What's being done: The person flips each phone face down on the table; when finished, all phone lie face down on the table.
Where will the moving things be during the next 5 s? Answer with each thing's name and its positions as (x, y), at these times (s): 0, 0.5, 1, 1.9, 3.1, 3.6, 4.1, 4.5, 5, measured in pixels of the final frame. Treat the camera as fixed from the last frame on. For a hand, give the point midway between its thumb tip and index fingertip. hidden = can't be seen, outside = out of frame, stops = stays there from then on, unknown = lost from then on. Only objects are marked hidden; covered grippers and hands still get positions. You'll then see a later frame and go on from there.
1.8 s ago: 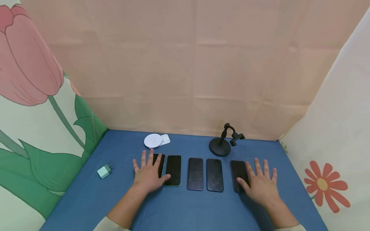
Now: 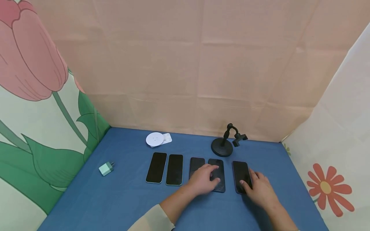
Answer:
pink smartphone: (242, 177) (242, 177) (242, 177) (242, 177) (237, 173) (233, 172) (232, 172) (233, 174) (234, 175)
left hand: (217, 173) (224, 174) (229, 176) (230, 177) (227, 173) (225, 170) (225, 169) (226, 171) (228, 176)
right hand: (243, 176) (243, 177) (243, 177) (243, 177) (234, 178) (231, 177) (229, 175) (232, 175) (234, 174)

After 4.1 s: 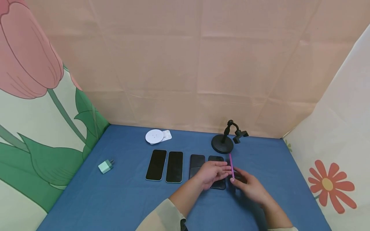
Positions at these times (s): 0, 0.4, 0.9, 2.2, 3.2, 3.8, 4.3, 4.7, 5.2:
pink smartphone: (232, 169) (233, 172) (234, 172) (239, 174) stops
left hand: (225, 167) (226, 169) (229, 174) (229, 178) (229, 177) (228, 177) (223, 175) (216, 171) (210, 169)
right hand: (230, 172) (232, 172) (234, 171) (243, 176) (241, 179) (240, 177) (233, 175) (227, 173) (222, 172)

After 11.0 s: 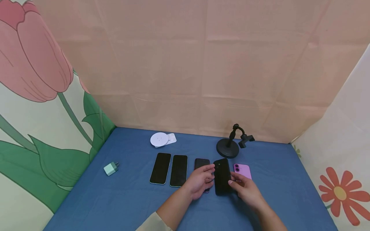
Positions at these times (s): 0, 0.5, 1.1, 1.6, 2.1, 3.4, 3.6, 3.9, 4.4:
left hand: (211, 170) (211, 171) (212, 172) (212, 171) (206, 169) (194, 169) (194, 169) (193, 169) (190, 166)
right hand: (227, 177) (227, 179) (226, 180) (226, 180) (220, 178) (206, 176) stops

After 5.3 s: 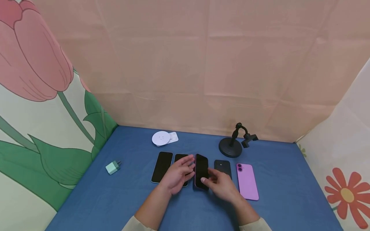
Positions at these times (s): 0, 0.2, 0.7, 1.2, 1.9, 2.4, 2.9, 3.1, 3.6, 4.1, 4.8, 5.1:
left hand: (190, 162) (189, 161) (190, 161) (191, 161) (192, 163) (192, 170) (193, 169) (193, 169) (192, 168) (191, 167) stops

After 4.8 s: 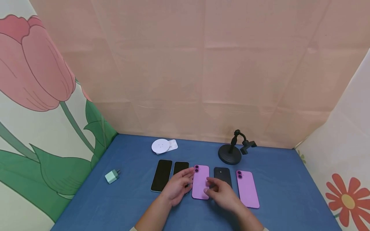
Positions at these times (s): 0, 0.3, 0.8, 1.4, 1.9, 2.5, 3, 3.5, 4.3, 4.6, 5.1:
left hand: (190, 174) (188, 173) (182, 171) (176, 171) (173, 171) unknown
right hand: (202, 184) (199, 183) (193, 180) (186, 180) (183, 181) (184, 179) (185, 179) (188, 175) (188, 176) (186, 176) (186, 179)

